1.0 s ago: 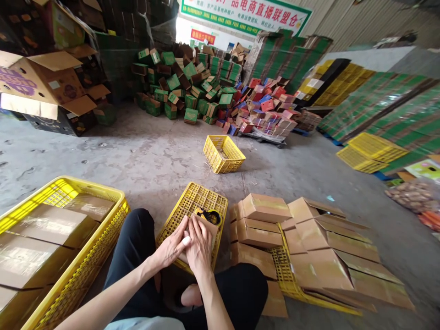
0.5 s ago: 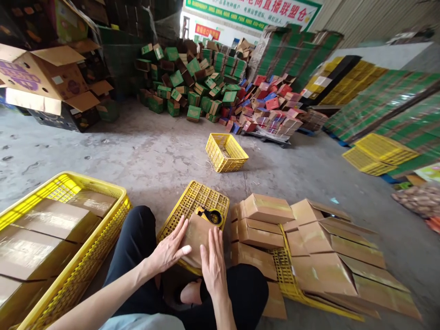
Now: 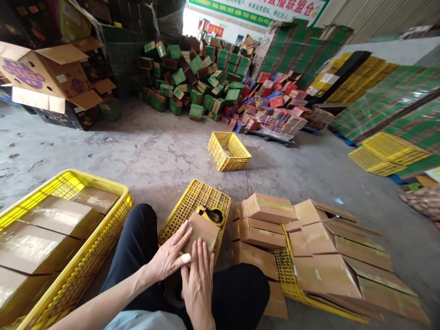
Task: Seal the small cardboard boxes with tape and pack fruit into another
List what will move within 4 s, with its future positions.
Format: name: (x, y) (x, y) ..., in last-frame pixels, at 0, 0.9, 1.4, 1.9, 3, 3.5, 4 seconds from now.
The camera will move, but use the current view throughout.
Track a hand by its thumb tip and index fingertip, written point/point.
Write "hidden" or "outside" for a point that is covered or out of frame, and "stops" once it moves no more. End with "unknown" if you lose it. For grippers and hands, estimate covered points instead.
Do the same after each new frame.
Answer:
left hand: (190, 257)/(192, 228) (181, 240)/(186, 223) (183, 238)/(187, 227) unknown
right hand: (187, 260)/(198, 242) (186, 237)/(197, 219) (212, 247)/(220, 237) (188, 250)/(202, 233) unknown

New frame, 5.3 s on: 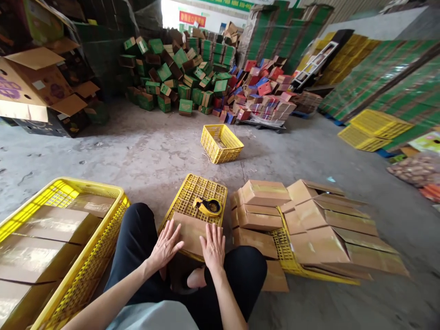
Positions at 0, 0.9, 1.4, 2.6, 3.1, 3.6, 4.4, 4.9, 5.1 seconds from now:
small brown cardboard box: (192, 236) (195, 237) (194, 236) (202, 238) (195, 238) (189, 242) (192, 236) stops
left hand: (180, 242)/(181, 226) (182, 249)/(183, 229) (178, 250)/(180, 232) (177, 230)/(181, 227) (178, 241)/(185, 222) (180, 250)/(182, 226) (189, 242)/(192, 221) (197, 247)/(199, 221) (191, 247)/(193, 219)
right hand: (203, 237)/(208, 224) (206, 257)/(213, 244) (202, 248)/(208, 236) (208, 246)/(224, 230) (186, 244)/(186, 228) (184, 226)/(181, 215) (190, 242)/(193, 225) (191, 246)/(197, 227) (197, 252)/(206, 233)

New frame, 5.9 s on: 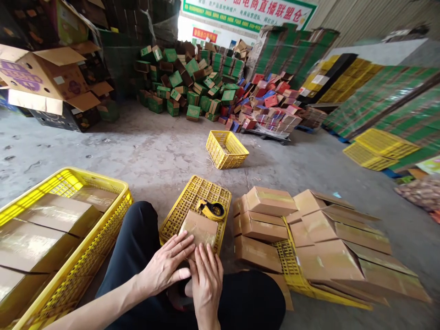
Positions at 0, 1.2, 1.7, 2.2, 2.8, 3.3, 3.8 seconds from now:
left hand: (190, 277)/(196, 245) (201, 254)/(201, 229) (205, 257)/(202, 225) (191, 270)/(189, 235) (186, 266)/(187, 235) (185, 263)/(187, 235) (178, 253)/(186, 231)
right hand: (193, 262)/(196, 246) (205, 239)/(218, 225) (195, 258)/(206, 240) (186, 254)/(191, 234) (189, 233)/(191, 215) (185, 232)/(183, 216) (181, 251)/(180, 230)

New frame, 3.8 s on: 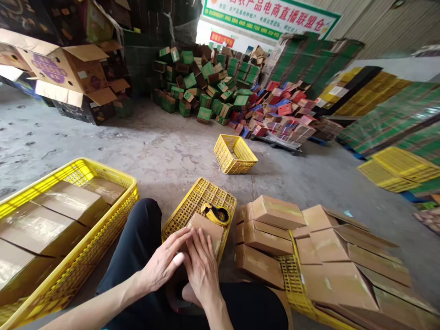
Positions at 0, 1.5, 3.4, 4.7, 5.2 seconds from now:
left hand: (183, 256)/(192, 234) (208, 264)/(208, 230) unknown
right hand: (185, 253)/(186, 232) (205, 248)/(212, 231) (177, 245)/(193, 228) (215, 245)/(224, 239) (212, 246)/(223, 242)

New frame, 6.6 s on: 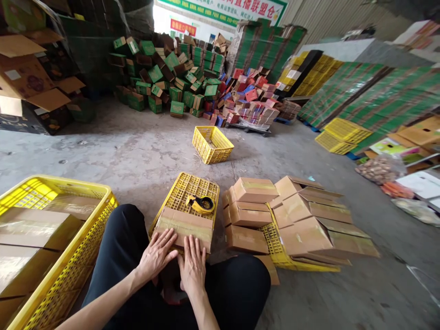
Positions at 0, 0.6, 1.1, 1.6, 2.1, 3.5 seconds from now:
left hand: (175, 252)/(177, 235) (168, 245)/(170, 230) (164, 235)/(164, 219) (172, 237)/(170, 224) (191, 245)/(190, 226) (168, 233)/(166, 222)
right hand: (182, 253)/(186, 237) (166, 246)/(168, 230) (160, 234)/(159, 219) (192, 234)/(198, 223) (196, 241)/(201, 229) (165, 238)/(163, 222)

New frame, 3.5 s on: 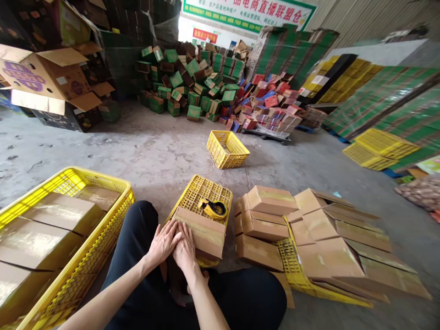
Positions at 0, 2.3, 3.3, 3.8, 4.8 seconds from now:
small brown cardboard box: (197, 233) (215, 245) (202, 241) (200, 241) (204, 240)
left hand: (180, 235)/(179, 223) (191, 228)/(196, 235) (189, 242)/(196, 225) (195, 227)/(196, 211) (206, 262)/(209, 232)
right hand: (176, 239)/(176, 223) (206, 251)/(223, 233) (199, 227)/(200, 214) (199, 229)/(197, 216) (203, 262)/(209, 241)

